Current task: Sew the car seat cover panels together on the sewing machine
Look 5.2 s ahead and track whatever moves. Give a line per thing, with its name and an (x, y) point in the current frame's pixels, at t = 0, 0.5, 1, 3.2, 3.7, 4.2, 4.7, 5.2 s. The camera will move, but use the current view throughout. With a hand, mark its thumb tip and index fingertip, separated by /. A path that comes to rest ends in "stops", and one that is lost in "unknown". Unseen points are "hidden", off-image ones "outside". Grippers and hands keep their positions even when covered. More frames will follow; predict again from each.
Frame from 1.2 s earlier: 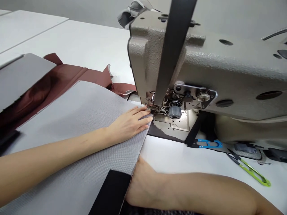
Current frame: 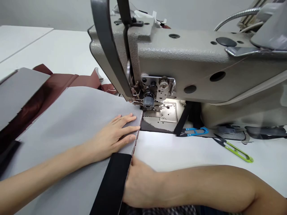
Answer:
grey and maroon car seat cover: (72, 122) (73, 124) (78, 122) (65, 106) (79, 120) (71, 119) (69, 120) (66, 129)
left hand: (134, 137)/(140, 130) (135, 138)/(140, 133) (134, 140)/(140, 132) (116, 150)/(129, 127) (130, 137)/(139, 128) (132, 131)/(140, 124) (134, 123)/(141, 117) (137, 122)/(141, 116)
right hand: (114, 184)/(111, 185) (121, 181)/(115, 180) (128, 171)/(127, 175) (121, 179)/(122, 181) (121, 179)/(122, 178) (127, 170)/(128, 171) (130, 157)/(132, 160) (131, 152)/(131, 155)

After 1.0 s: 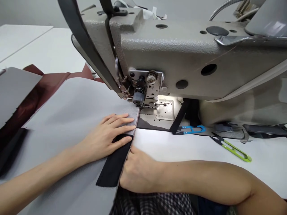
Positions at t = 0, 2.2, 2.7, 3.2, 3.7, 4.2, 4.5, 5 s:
grey and maroon car seat cover: (72, 119) (60, 103) (72, 117) (65, 116) (63, 117) (60, 125) (62, 125) (62, 127)
left hand: (129, 137)/(135, 130) (107, 147)/(121, 124) (125, 134)/(134, 126) (127, 128)/(136, 122) (130, 121)/(136, 115) (132, 120)/(137, 114) (134, 120)/(136, 114) (136, 125)/(136, 115)
right hand: (123, 168)/(121, 172) (116, 176)/(117, 178) (115, 176)/(116, 175) (121, 167)/(122, 168) (124, 154)/(126, 157) (125, 150)/(126, 152) (125, 148)/(126, 151) (142, 130)/(140, 135)

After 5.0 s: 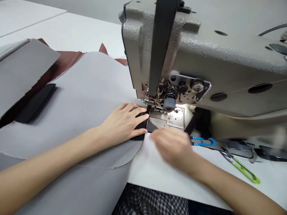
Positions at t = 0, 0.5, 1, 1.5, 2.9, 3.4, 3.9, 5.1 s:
grey and maroon car seat cover: (70, 119) (68, 123) (70, 123) (74, 120) (3, 172) outside (53, 103) (71, 107)
right hand: (156, 136)/(152, 140) (170, 113)/(169, 116) (172, 112)/(171, 118) (168, 119)/(159, 116) (147, 144)/(151, 147) (117, 188)/(118, 176) (128, 169)/(128, 162) (135, 159)/(131, 151)

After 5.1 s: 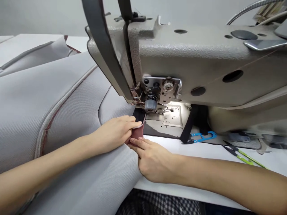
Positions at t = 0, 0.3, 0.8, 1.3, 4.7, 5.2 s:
grey and maroon car seat cover: (67, 122) (64, 121) (62, 119) (63, 119) (41, 121) (53, 131)
left hand: (131, 128)/(139, 130) (132, 124)/(141, 124) (134, 123)/(143, 122) (136, 129)/(139, 129) (111, 114)/(112, 113) (116, 105)/(118, 111)
right hand: (135, 164)/(131, 156) (136, 156)/(132, 149) (136, 150)/(140, 125) (139, 155)/(135, 150) (126, 156)/(123, 140) (134, 146)/(129, 140)

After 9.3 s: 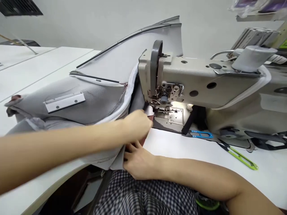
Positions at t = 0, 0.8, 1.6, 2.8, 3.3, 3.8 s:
left hand: (137, 134)/(136, 133) (138, 126)/(145, 123) (145, 121)/(150, 116) unknown
right hand: (123, 163)/(125, 162) (137, 140)/(135, 132) (139, 141)/(137, 136) unknown

